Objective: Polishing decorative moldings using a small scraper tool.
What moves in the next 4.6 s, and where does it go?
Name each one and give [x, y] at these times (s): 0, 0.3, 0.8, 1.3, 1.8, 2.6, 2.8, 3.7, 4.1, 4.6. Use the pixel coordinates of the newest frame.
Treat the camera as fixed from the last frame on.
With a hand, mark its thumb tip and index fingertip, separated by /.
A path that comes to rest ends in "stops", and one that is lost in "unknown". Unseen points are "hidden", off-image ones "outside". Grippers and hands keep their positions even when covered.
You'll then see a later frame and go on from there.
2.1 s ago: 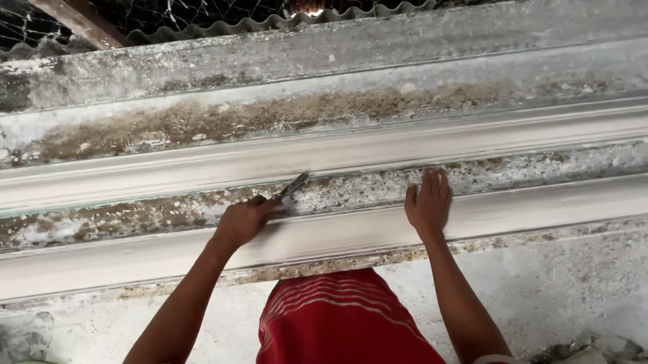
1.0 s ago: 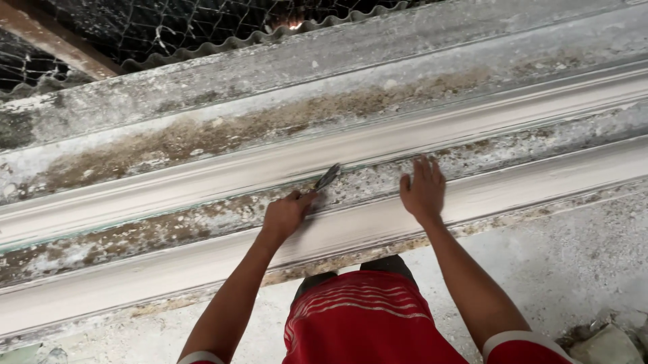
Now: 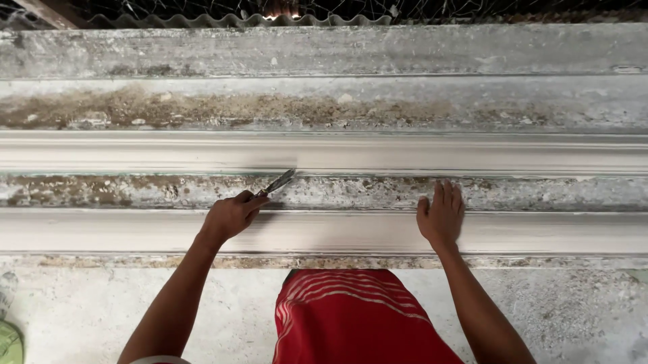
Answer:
small metal scraper with dark handle: [268, 190] [297, 187] [274, 183] [358, 183] [346, 183] [367, 183] [364, 181] [480, 194] [474, 188] [509, 200]
left hand: [257, 209]/[267, 197] [285, 205]/[295, 195] [259, 201]/[271, 191] [342, 196]/[358, 190] [325, 199]/[341, 187] [346, 199]/[361, 189] [342, 199]/[360, 187] [464, 208]/[476, 198] [460, 204]/[471, 194] [492, 214]/[499, 208]
right hand: [424, 198]/[437, 181] [428, 200]/[440, 184] [428, 201]/[442, 186] [432, 201]/[446, 187] [434, 202]/[446, 186] [433, 200]/[444, 183] [432, 199]/[444, 183] [554, 206]/[571, 188] [559, 205]/[570, 189] [553, 212]/[565, 199]

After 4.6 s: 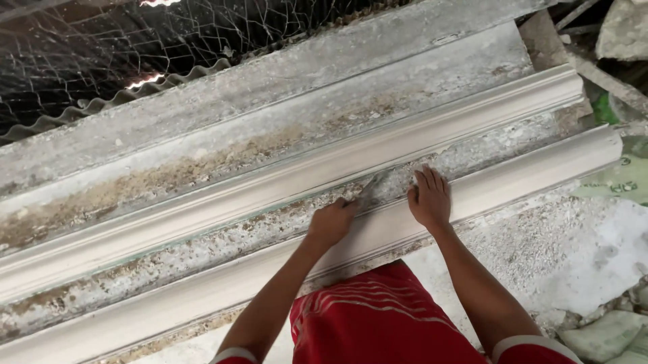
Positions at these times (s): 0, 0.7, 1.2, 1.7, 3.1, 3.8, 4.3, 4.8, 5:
small metal scraper with dark handle: [361, 194] [395, 179] [382, 181] [383, 187] [505, 137] [543, 123] [548, 117] [554, 117] [539, 123]
left hand: [351, 214]/[357, 205] [393, 197]/[399, 186] [380, 197]/[382, 188] [382, 205]/[385, 196] [498, 154]/[502, 145] [540, 139]/[541, 136] [550, 137]/[548, 130] [557, 130]/[553, 129] [542, 139]/[539, 135]
right hand: [412, 187]/[417, 170] [428, 189]/[431, 170] [515, 149]/[519, 131] [523, 143]/[524, 125] [550, 132]/[559, 114] [560, 129]/[566, 115] [558, 127]/[561, 114] [554, 132]/[554, 128] [559, 133]/[554, 129]

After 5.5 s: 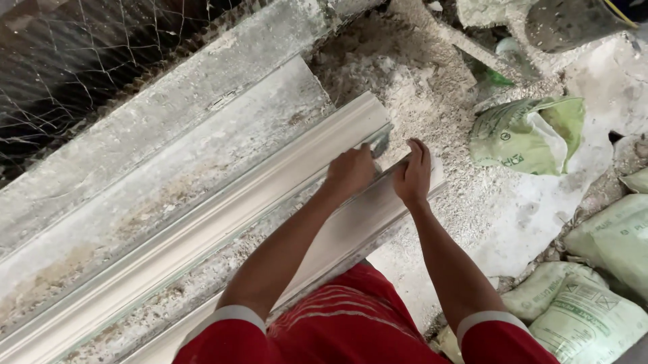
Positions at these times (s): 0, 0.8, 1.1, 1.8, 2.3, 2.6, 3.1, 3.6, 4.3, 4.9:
small metal scraper with dark handle: [373, 149] [383, 136] [334, 67] [296, 174] [263, 261] [319, 261] [460, 201] [473, 185] [473, 175] [476, 171]
left hand: [369, 161]/[364, 157] [368, 147]/[377, 133] [323, 91]/[330, 76] [297, 191]/[285, 167] [267, 282]/[255, 268] [315, 282]/[318, 257] [395, 201]/[393, 191] [390, 174]/[384, 160] stops
right hand: [408, 163]/[409, 141] [408, 156]/[413, 139] [408, 156]/[415, 138] [400, 155]/[407, 135] [413, 174]/[429, 152] [328, 278]/[326, 250] [463, 222]/[457, 206] [480, 193]/[476, 181] [484, 184]/[476, 172] [481, 179]/[474, 169]

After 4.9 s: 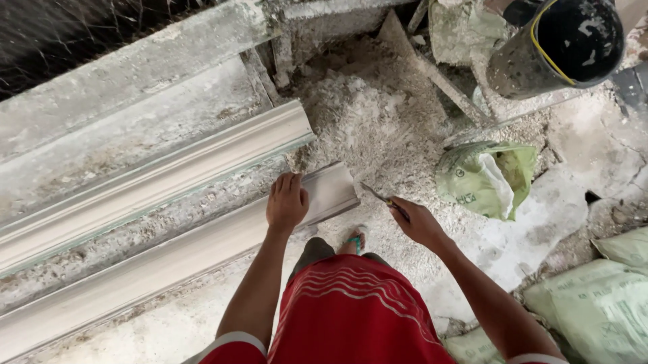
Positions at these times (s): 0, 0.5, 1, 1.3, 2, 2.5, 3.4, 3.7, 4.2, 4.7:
small metal scraper with dark handle: [387, 201] [374, 191] [377, 192] [375, 182] [361, 182] [383, 154] outside outside outside outside
left hand: [301, 190]/[300, 177] [302, 189]/[299, 175] [299, 191]/[296, 178] [298, 191]/[295, 178] [297, 194]/[292, 179] [308, 199]/[302, 185] outside outside outside outside
right hand: [388, 211]/[387, 200] [380, 202]/[380, 193] [382, 198]/[380, 187] [376, 190]/[376, 180] [365, 191]/[364, 193] [384, 167]/[387, 172] outside outside outside outside

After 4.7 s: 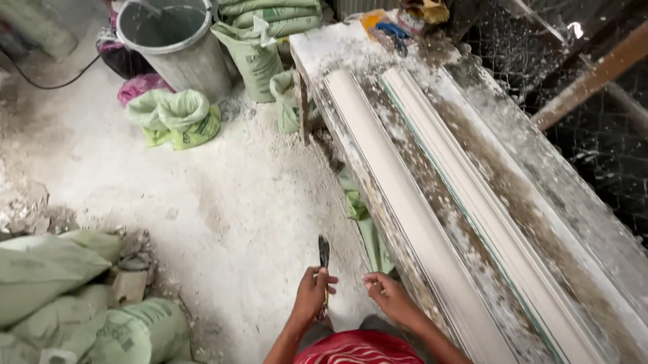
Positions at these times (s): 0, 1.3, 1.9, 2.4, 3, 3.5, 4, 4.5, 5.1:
small metal scraper with dark handle: [324, 270] [391, 78] [386, 68] [392, 58] [439, 47] [444, 38] [435, 29] [427, 16] [381, 76]
left hand: [325, 270]/[326, 271] [380, 83]/[381, 89] [377, 64]/[383, 57] [377, 59]/[387, 54] [422, 46]/[434, 39] [426, 44]/[434, 38] [415, 35]/[426, 27] [419, 12]/outside [391, 65]/[387, 73]
right hand: [368, 288]/[364, 281] [389, 85]/[394, 80] [385, 70]/[390, 71] [390, 60]/[395, 61] [440, 50]/[444, 50] [446, 40]/[446, 42] [436, 31]/[436, 34] [426, 19]/[431, 19] [384, 94]/[374, 102]

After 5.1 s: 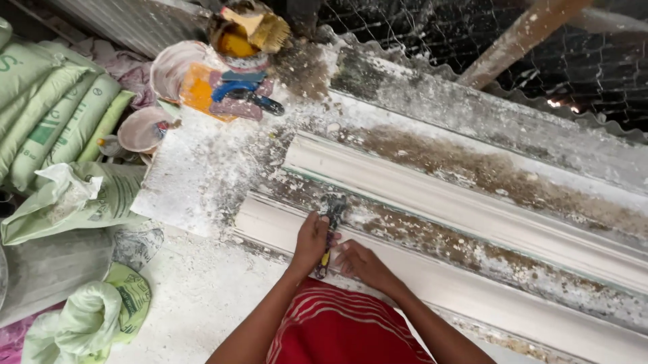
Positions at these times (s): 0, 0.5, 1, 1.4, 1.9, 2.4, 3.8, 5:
small metal scraper with dark handle: [329, 235] [309, 185] [291, 140] [298, 140] [305, 138] [309, 137] [382, 167] [389, 173]
left hand: [327, 216]/[328, 221] [341, 225]/[335, 226] [294, 146]/[302, 141] [299, 149]/[309, 143] [300, 139]/[316, 139] [305, 138]/[320, 140] [388, 173]/[385, 172] [394, 182]/[398, 176]
right hand: [346, 244]/[339, 253] [417, 239]/[419, 229] [404, 222]/[423, 209] [405, 223]/[425, 210] [404, 224]/[426, 211] [402, 224]/[425, 212] [402, 225]/[426, 214] [409, 236]/[428, 218]

